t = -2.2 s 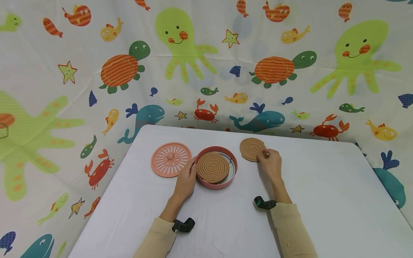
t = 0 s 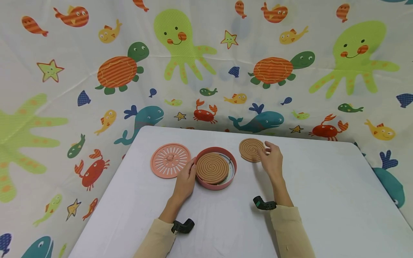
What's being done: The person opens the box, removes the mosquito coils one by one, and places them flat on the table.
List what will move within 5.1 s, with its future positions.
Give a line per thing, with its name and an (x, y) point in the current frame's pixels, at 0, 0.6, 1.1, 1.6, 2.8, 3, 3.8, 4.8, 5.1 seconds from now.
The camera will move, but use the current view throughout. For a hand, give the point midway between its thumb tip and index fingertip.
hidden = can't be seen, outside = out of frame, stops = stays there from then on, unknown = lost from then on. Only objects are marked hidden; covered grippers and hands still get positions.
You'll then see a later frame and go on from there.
right hand: (259, 145) (257, 143) (253, 142) (249, 141) (233, 148) (230, 149) (221, 155) (216, 161) (215, 163)

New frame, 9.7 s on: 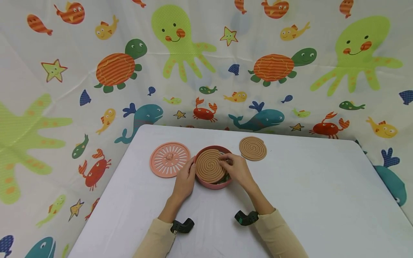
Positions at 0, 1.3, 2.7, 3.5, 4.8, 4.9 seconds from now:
tan spiral mosquito coil: (211, 165) (211, 164) (214, 162) (217, 159) (225, 153) (226, 152)
right hand: (215, 161) (215, 161) (220, 158) (223, 154) (232, 149) (233, 149)

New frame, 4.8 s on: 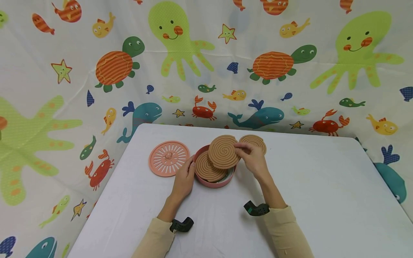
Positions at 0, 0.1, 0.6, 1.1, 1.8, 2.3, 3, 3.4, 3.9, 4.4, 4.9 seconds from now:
tan spiral mosquito coil: (224, 152) (225, 151) (228, 149) (232, 147) (237, 145) (243, 143) (248, 141) (250, 141) (256, 140) (260, 140) (265, 139)
right hand: (231, 148) (232, 147) (236, 145) (240, 143) (246, 142) (251, 140) (258, 139) (260, 139) (265, 138) (270, 138) (275, 137)

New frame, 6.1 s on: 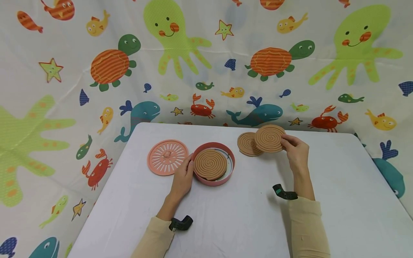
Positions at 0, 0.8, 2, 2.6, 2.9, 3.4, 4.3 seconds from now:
tan spiral mosquito coil: (270, 138) (274, 139) (280, 143) stops
right hand: (280, 137) (284, 138) (290, 142) (291, 143) stops

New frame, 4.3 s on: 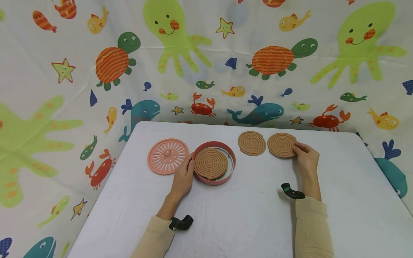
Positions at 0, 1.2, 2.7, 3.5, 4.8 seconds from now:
right hand: (292, 144) (291, 147) (290, 148) (292, 144) (294, 135)

